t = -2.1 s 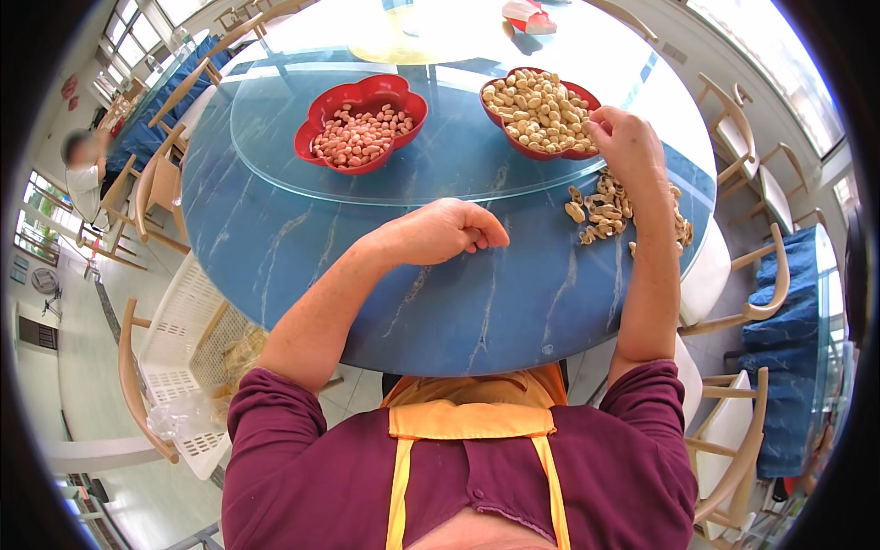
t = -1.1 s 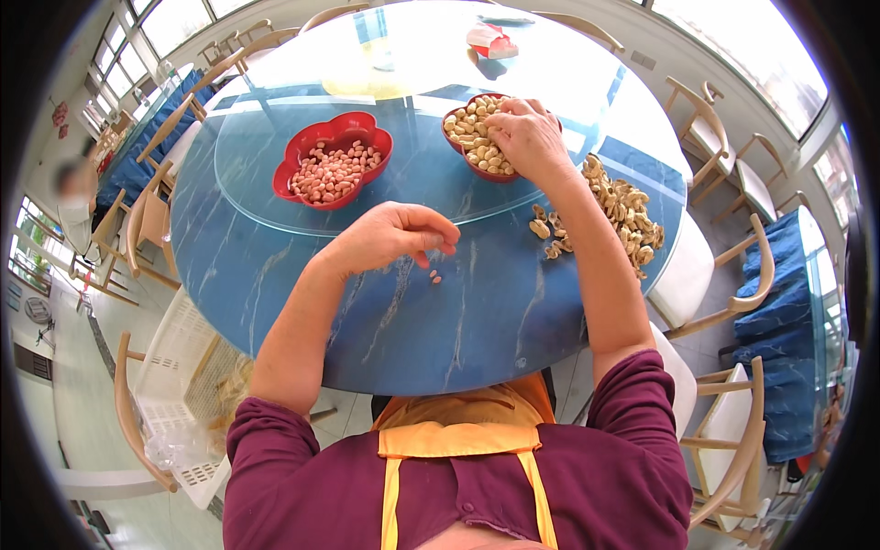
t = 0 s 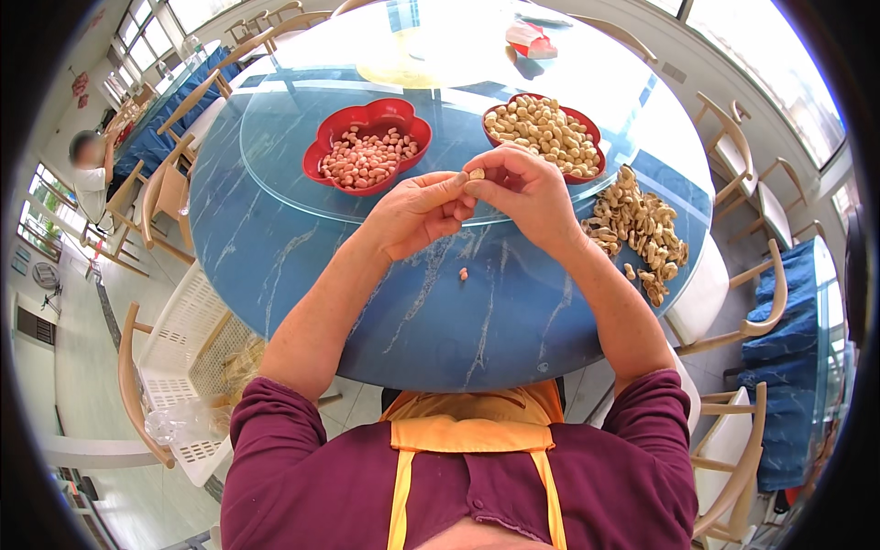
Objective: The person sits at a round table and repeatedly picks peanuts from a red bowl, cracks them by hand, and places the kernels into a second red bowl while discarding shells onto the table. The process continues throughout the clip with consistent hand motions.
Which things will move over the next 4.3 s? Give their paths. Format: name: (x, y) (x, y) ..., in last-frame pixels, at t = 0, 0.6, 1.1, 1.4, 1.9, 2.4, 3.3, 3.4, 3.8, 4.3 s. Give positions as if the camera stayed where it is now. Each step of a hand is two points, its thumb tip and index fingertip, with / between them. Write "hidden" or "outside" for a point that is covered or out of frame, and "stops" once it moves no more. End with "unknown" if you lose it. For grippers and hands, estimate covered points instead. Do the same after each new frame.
tan peanut pod: (476, 175) (478, 187) (477, 193) (479, 184) (474, 193) hidden hidden hidden hidden hidden
left hand: (456, 172)/(472, 188) (493, 209)/(478, 191) (473, 185)/(481, 208) (461, 176)/(475, 195) (461, 178)/(474, 194) (400, 150)/(422, 142) (418, 157)/(421, 151) (418, 158)/(423, 151) (433, 169)/(438, 161) (470, 177)/(480, 187)
right hand: (472, 187)/(470, 173) (481, 196)/(481, 185) (475, 207)/(476, 198) (482, 194)/(479, 181) (474, 206)/(485, 193) (573, 140)/(579, 139) (573, 138)/(577, 135) (572, 139)/(577, 137) (564, 137)/(565, 136) (499, 179)/(498, 165)

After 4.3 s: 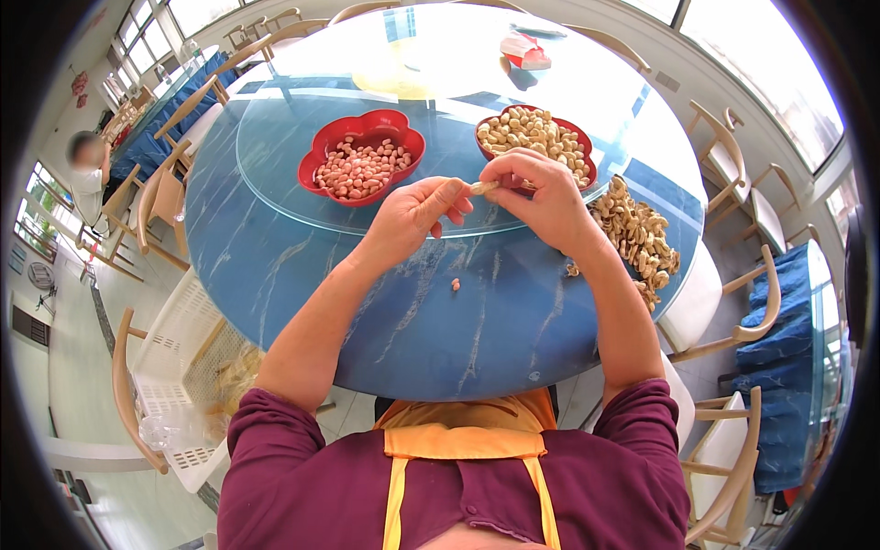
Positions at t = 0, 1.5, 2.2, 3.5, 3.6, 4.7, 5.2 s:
tan peanut pod: (483, 187) (465, 193) (462, 190) hidden hidden hidden hidden
left hand: (461, 188)/(471, 198) (465, 195)/(475, 196) (446, 176)/(468, 195) (347, 158)/(365, 141) (354, 157)/(368, 144) (448, 178)/(466, 197) (459, 182)/(466, 217)
right hand: (490, 190)/(489, 177) (464, 206)/(464, 191) (471, 200)/(463, 180) (616, 166)/(614, 156) (580, 158)/(574, 147) (471, 202)/(469, 179) (470, 205)/(475, 195)

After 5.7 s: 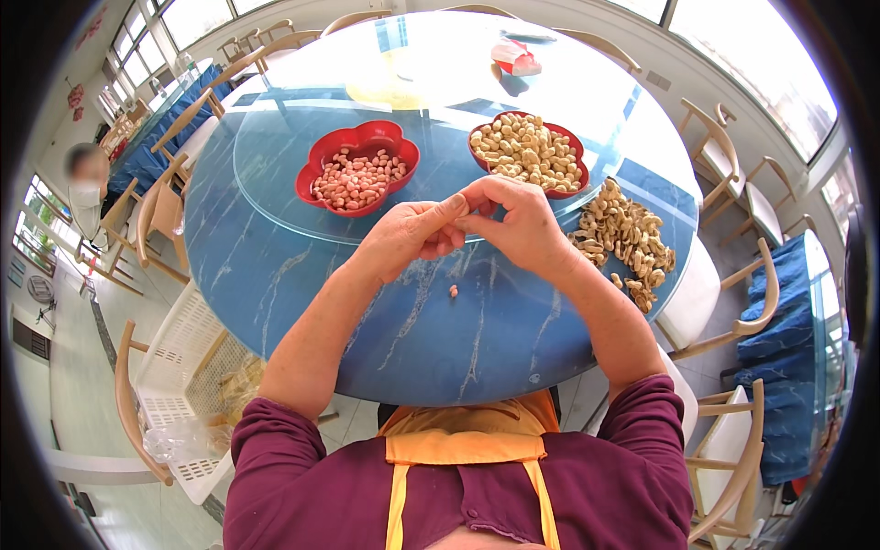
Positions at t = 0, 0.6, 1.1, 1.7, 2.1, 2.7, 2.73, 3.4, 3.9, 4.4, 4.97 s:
tan peanut pod: (463, 208) (462, 197) (461, 196) (492, 179) (607, 183) hidden hidden hidden hidden hidden hidden
left hand: (458, 196)/(462, 231) (450, 189)/(465, 219) (436, 190)/(458, 195) (431, 187)/(460, 188) (343, 164)/(362, 148) (376, 165)/(383, 156) (379, 166)/(386, 158) (462, 226)/(470, 220) stops
right hand: (463, 219)/(464, 204) (467, 207)/(463, 191) (468, 207)/(462, 186) (508, 177)/(504, 162) (617, 181)/(618, 174) (555, 180)/(555, 177) (554, 180)/(555, 176) (540, 190)/(547, 187) (539, 195)/(547, 187) (536, 197)/(538, 186) (537, 191)/(535, 183)

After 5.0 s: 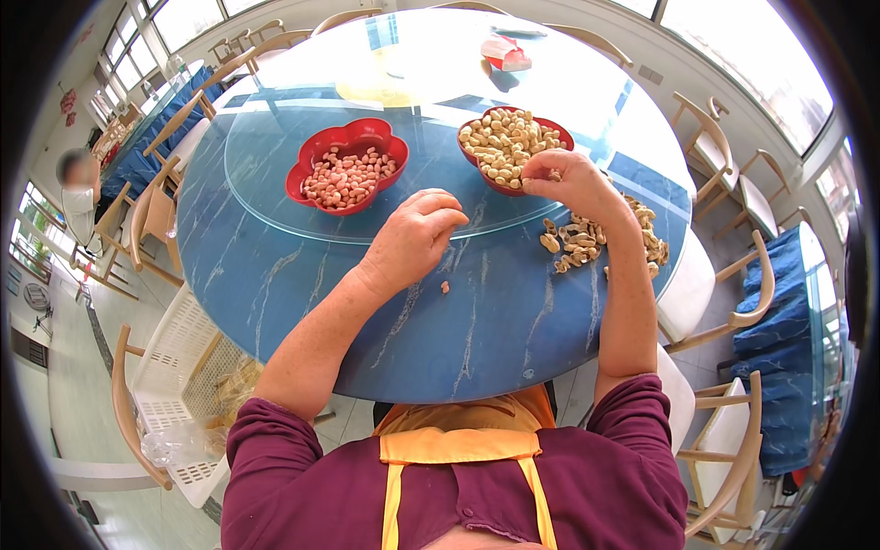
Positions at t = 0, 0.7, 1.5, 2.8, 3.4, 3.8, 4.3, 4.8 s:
tan peanut pod: hidden (466, 196) (457, 198) (454, 202) (451, 191) (437, 194) (455, 185) hidden
left hand: (455, 224)/(460, 219) (456, 202)/(460, 202) (441, 191)/(455, 195) (445, 196)/(454, 206) (432, 187)/(451, 190) (432, 193)/(452, 200) (436, 208)/(456, 204) (357, 162)/(364, 153)
right hand: (528, 185)/(526, 178) (476, 197)/(461, 187) (453, 210)/(457, 193) (453, 209)/(452, 202) (458, 202)/(450, 186) (457, 212)/(444, 201) (473, 198)/(471, 186) (586, 156)/(591, 149)

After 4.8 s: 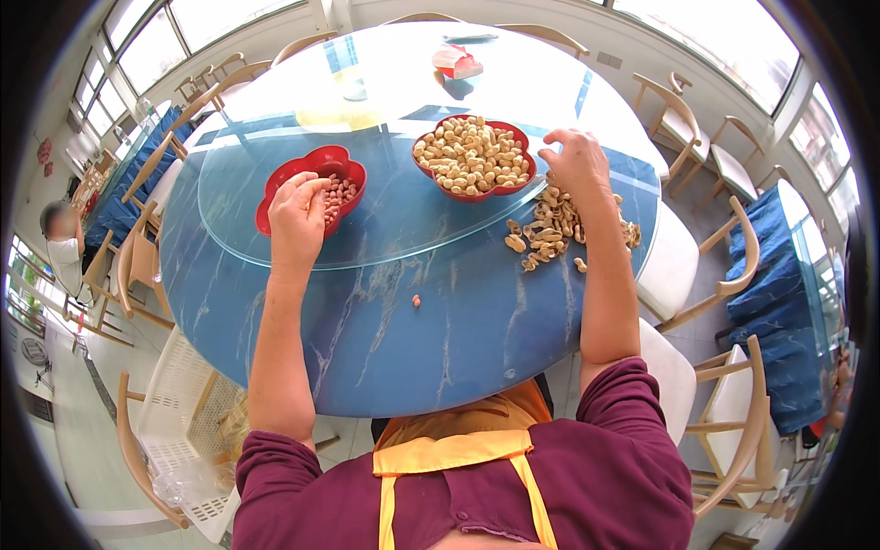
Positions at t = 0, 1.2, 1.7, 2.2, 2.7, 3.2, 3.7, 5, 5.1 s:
tan peanut pod: hidden hidden hidden (411, 204) (422, 200) (493, 123) (442, 176) (408, 208) (408, 208)
small pale peanut pod: hidden hidden hidden (408, 255) (403, 323) hidden hidden hidden hidden
left hand: (318, 192)/(324, 182) (368, 220)/(362, 215) (380, 223)/(374, 219) (404, 210)/(414, 211) (403, 335)/(403, 316) (432, 245)/(429, 234) (396, 195)/(400, 189) (396, 208)/(414, 206) (396, 208)/(414, 207)
right hand: (542, 152)/(546, 145) (479, 165)/(478, 165) (453, 163)/(455, 158) (415, 199)/(423, 194) (420, 203)/(418, 197) (490, 125)/(485, 122) (441, 182)/(442, 175) (416, 212)/(414, 199) (415, 212)/(413, 200)

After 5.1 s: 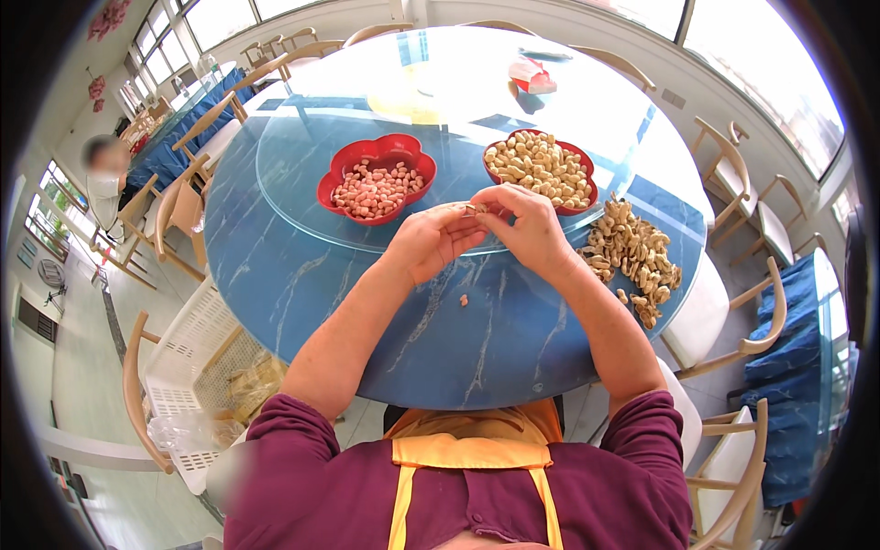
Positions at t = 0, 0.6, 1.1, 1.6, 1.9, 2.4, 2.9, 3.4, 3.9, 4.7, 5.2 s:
tan peanut pod: hidden hidden hidden hidden (534, 183) (490, 206) (491, 200) (483, 205) (485, 205) (489, 201) (481, 205)
left hand: (461, 207)/(477, 209) (472, 221)/(489, 211) (416, 185)/(434, 171) (386, 173)/(391, 164) (460, 202)/(459, 187) (471, 203)/(487, 214) (477, 204)/(494, 221) (483, 205)/(493, 201) (477, 200)/(493, 214) (478, 204)/(492, 204) (473, 209)/(488, 205)
right hand: (480, 215)/(480, 202) (490, 217)/(484, 210) (594, 168)/(592, 163) (551, 184)/(545, 177) (538, 185)/(534, 179) (493, 206)/(491, 199) (490, 210)/(492, 200) (486, 217)/(485, 210) (486, 217)/(483, 205) stops

